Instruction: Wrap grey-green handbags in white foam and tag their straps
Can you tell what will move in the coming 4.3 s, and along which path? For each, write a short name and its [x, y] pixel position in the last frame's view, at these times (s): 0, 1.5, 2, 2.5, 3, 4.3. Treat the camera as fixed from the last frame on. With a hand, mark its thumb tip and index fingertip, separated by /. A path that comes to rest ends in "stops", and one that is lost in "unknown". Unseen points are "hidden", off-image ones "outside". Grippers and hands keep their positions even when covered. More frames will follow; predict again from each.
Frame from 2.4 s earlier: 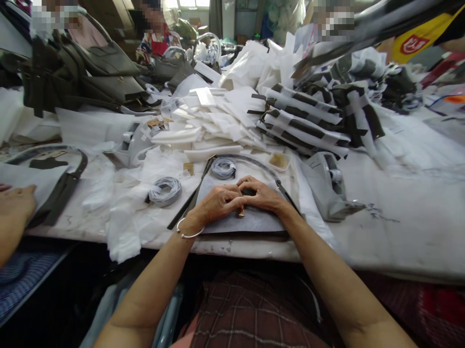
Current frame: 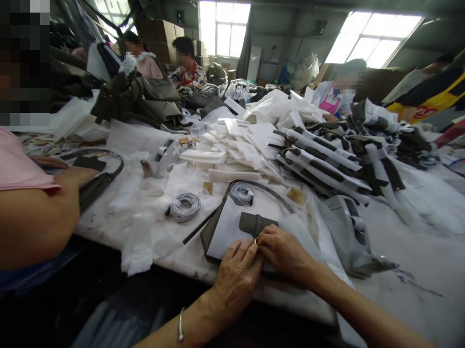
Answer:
grey-green handbag with foam sheet: [251, 232] [251, 230] [261, 234] [259, 234] [259, 234] [255, 234]
flat white foam pad: hidden [261, 239] [267, 247] [263, 246] [263, 245] [264, 250]
left hand: [260, 268]/[264, 254] [262, 269]/[264, 254] [259, 273]/[267, 265] [254, 269]/[265, 249] stops
right hand: [260, 245]/[256, 250] [271, 255]/[254, 239] [263, 269]/[251, 251] [269, 279]/[262, 249] [267, 279]/[260, 249] [249, 178]/[253, 176]

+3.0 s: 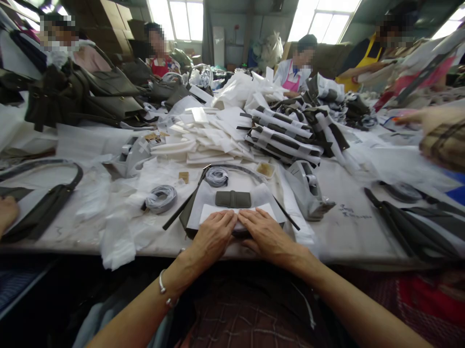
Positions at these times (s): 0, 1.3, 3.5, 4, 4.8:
flat white foam pad: [237, 214] [237, 217] [226, 223] [227, 220] [234, 217]
left hand: [231, 232]/[239, 218] [235, 229]/[240, 217] [164, 321]/[158, 321] unknown
right hand: [243, 240]/[235, 218] [223, 162]/[227, 159] [231, 224]/[231, 221] [231, 224]/[228, 222] [233, 232]/[230, 224]

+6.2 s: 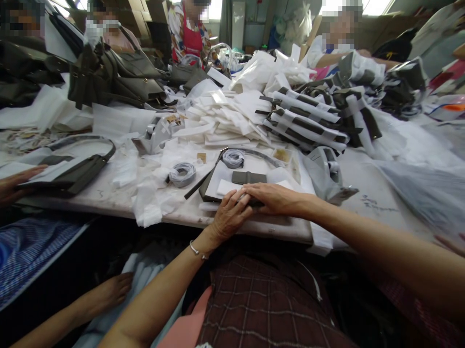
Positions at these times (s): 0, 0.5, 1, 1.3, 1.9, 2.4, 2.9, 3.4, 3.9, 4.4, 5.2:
grey-green handbag with foam sheet: [248, 185] [249, 185] [250, 184] [250, 184] [251, 184] [250, 182] [246, 186] [246, 172] [237, 165] stops
flat white foam pad: [251, 191] [252, 190] [253, 190] [253, 191] [253, 189] [253, 181] [246, 187] [242, 162] [231, 149] stops
white foam tube: hidden hidden hidden hidden hidden hidden hidden [252, 178] [238, 168] stops
left hand: [249, 209]/[251, 209] [245, 198]/[249, 181] [236, 197]/[249, 187] [239, 203]/[249, 192] [244, 203]/[252, 192] [238, 198]/[251, 185] [240, 195]/[253, 184] [224, 182]/[232, 165] [220, 177]/[220, 157] stops
right hand: [257, 210]/[241, 197] [254, 203]/[242, 193] [259, 198]/[248, 188] [258, 201]/[249, 189] [258, 200]/[251, 188] [258, 197]/[253, 182] [257, 193]/[253, 186] [282, 163]/[280, 159] [305, 188]/[309, 188] [306, 189]/[307, 192] [336, 169]/[335, 160]

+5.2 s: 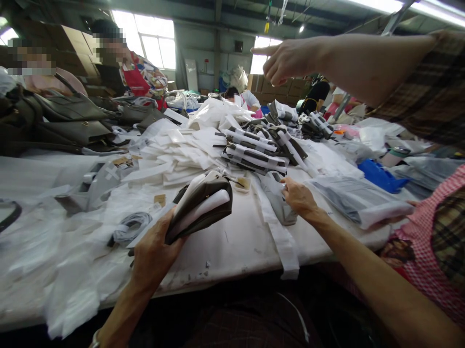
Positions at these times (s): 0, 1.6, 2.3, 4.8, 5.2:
grey-green handbag with foam sheet: [198, 208] [196, 220] [206, 224] [202, 241] [201, 233]
flat white foam pad: [189, 194] [195, 210] [211, 234] [208, 244] [204, 239]
white foam tube: [202, 210] [207, 225] hidden hidden hidden
thin translucent foam strip: [272, 215] hidden hidden hidden [224, 265]
left hand: [180, 228]/[175, 208] [181, 238]/[188, 216] [208, 251]/[220, 235] [217, 263]/[224, 245] [216, 260]/[225, 242]

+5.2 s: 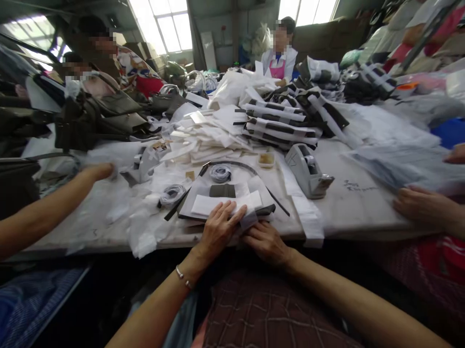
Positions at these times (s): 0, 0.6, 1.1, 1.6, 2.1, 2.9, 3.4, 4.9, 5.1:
thin translucent foam strip: [246, 228] [256, 244] [252, 206] [252, 203] [254, 204] [254, 235] [258, 240] [251, 215] [258, 233]
left hand: [238, 222]/[245, 208] [235, 220]/[243, 208] [238, 219]/[242, 209] [242, 217]/[242, 209] [241, 221]/[243, 212] [235, 222]/[242, 213] [235, 222]/[242, 212] [229, 220]/[245, 211] [236, 222]/[246, 213]
right hand: [245, 241]/[240, 240] [262, 259]/[260, 270] [239, 188]/[236, 190] [248, 189]/[246, 193] [246, 187]/[247, 194] [251, 210]/[246, 212] [250, 222]/[244, 213] [247, 189]/[250, 192] [247, 200]/[246, 202]

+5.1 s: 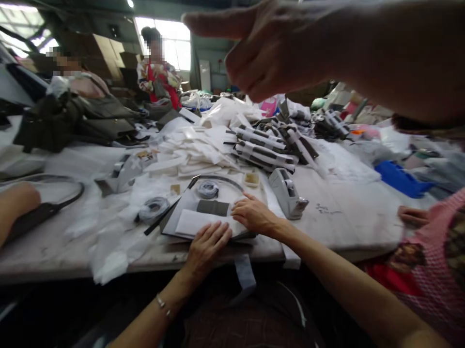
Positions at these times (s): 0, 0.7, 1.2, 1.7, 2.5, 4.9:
grey-green handbag with foam sheet: [209, 216] [212, 217] [213, 219] [210, 217] [211, 216] [217, 224]
flat white foam pad: [209, 225] [212, 224] [214, 226] [210, 225] [211, 224] [221, 225]
thin translucent foam strip: [242, 253] [241, 272] [233, 278] [230, 247] [234, 225] [235, 245]
left hand: [220, 242]/[231, 232] [221, 243]/[232, 232] [225, 245]/[233, 237] [228, 250]/[230, 232] [231, 228]/[231, 233] [232, 241]/[233, 234]
right hand: [233, 218]/[231, 221] [245, 264]/[233, 264] [235, 271]/[226, 276] [237, 226]/[232, 232] [237, 222]/[237, 223] unknown

